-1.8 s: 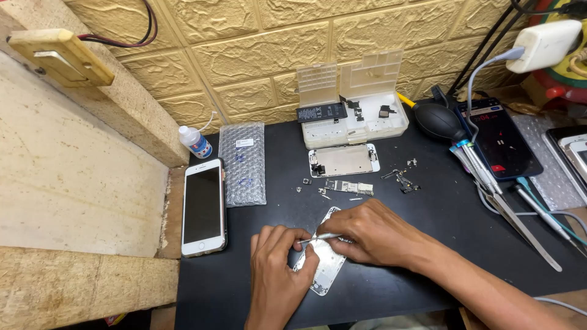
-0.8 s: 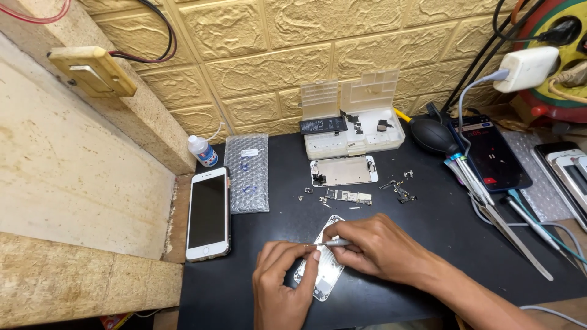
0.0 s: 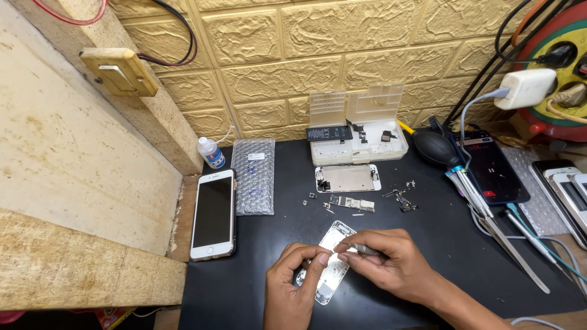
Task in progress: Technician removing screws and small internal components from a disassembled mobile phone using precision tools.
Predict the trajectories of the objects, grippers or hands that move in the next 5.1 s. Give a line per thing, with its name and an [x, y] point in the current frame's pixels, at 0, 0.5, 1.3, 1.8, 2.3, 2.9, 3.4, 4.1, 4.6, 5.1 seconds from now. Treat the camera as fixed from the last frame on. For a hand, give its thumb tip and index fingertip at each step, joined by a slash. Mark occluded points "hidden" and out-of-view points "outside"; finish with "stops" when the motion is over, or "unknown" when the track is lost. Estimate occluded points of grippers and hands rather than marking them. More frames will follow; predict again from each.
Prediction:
silver precision screwdriver: [364, 249] [362, 258] [356, 261] [357, 258] [358, 257] [356, 251] [358, 249] [337, 242] [335, 241] [347, 244]
left hand: [325, 255]/[331, 255] [329, 262]/[338, 261] [326, 261]/[338, 261] [325, 261]/[329, 260] [323, 262]/[328, 262] [322, 263]/[326, 267] [323, 261]/[325, 266] [311, 257]/[315, 249] [315, 252]/[315, 255] [315, 250]/[314, 255]
right hand: [341, 257]/[338, 252] [336, 273]/[335, 266] [336, 267]/[332, 259] [337, 262]/[335, 257] [337, 263]/[334, 255] [336, 260]/[330, 255] [337, 259]/[331, 252] [329, 249]/[329, 249] [328, 247]/[329, 245] [339, 249]/[333, 247]

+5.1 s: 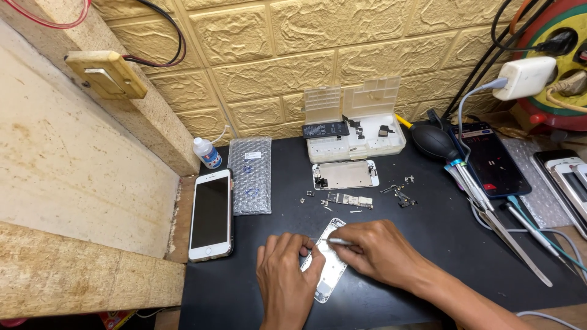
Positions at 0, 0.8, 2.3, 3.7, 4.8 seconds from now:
silver precision screwdriver: [344, 242] [340, 262] [347, 239] [346, 244] [339, 224]
right hand: [336, 247]/[330, 245] [338, 260]/[323, 247] [338, 245]/[336, 235] [344, 249]/[349, 246] [334, 225]/[333, 222]

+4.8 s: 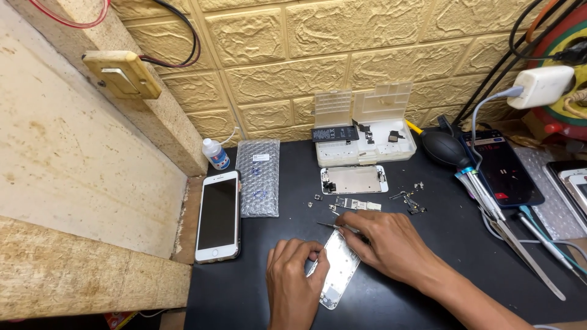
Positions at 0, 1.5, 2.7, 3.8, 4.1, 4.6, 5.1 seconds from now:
silver precision screwdriver: [348, 230] [349, 230] [351, 230] [369, 262] [369, 261] [366, 259] [364, 259]
right hand: [343, 231]/[341, 227] [342, 234]/[341, 227] [344, 234]/[338, 222] [361, 265]/[355, 253] stops

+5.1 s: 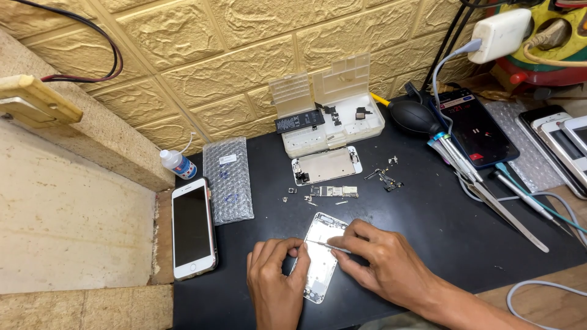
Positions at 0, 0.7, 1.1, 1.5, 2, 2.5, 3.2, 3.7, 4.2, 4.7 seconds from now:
silver phone back housing: [319, 258] [319, 258] [319, 258] [318, 258] [319, 258] [317, 259] [312, 270] stops
silver precision screwdriver: [340, 248] [336, 249] [338, 250] [338, 249] [338, 249] [335, 247] [294, 224] [308, 228] stops
left hand: [304, 246]/[305, 246] [302, 247]/[305, 247] [301, 246]/[304, 246] [301, 247]/[304, 247] [300, 248]/[302, 247] [299, 249]/[302, 248] [293, 254]/[293, 260] [295, 252]/[296, 257] stops
right hand: [334, 255]/[327, 242] [330, 250]/[339, 251] [327, 252]/[343, 251] [325, 253]/[332, 230] [325, 249]/[336, 242] [324, 248]/[338, 248] [282, 228]/[283, 224] [292, 232]/[294, 227] stops

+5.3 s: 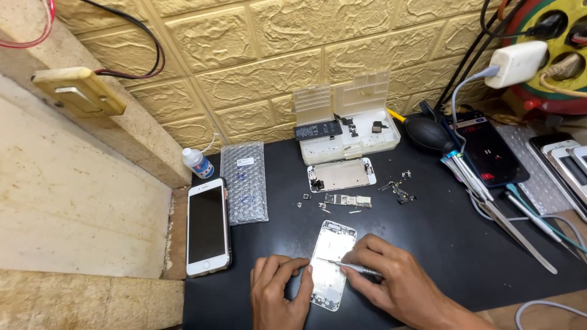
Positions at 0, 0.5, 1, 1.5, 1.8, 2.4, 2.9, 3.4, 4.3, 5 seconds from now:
right hand: [345, 272]/[342, 264] [343, 271]/[342, 262] [341, 270]/[341, 264] [342, 270]/[341, 262] [341, 270]/[340, 261] [337, 266]/[346, 266] stops

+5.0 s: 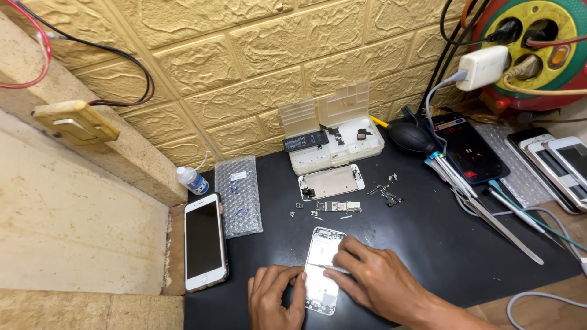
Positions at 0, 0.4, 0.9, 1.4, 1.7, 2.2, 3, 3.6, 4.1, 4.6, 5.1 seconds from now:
silver phone back housing: [323, 270] [322, 272] [332, 264] [329, 262] [333, 263] [331, 265] [314, 287] [325, 274] [325, 267] stops
silver precision screwdriver: [339, 270] [378, 230] [373, 226] [358, 234] [359, 232] [362, 235] [371, 236] [362, 245] [359, 240] [376, 215] [358, 216]
left hand: [302, 275]/[306, 270] [355, 303]/[297, 262] [317, 290]/[313, 253] [315, 281]/[299, 250] [318, 284]/[298, 252] [318, 289]/[299, 265] [307, 266]/[318, 259] [335, 308]/[313, 252] [322, 287]/[299, 247] [321, 290]/[299, 253] [321, 290]/[298, 254]
right hand: [325, 273]/[340, 268] [361, 229]/[366, 229] [362, 233]/[365, 234] [351, 241]/[361, 247] [352, 240]/[366, 249] [352, 244]/[356, 245] [360, 242]/[370, 250] [346, 295]/[345, 248] [347, 288]/[345, 237] [365, 222]/[370, 227] [352, 224]/[356, 225]

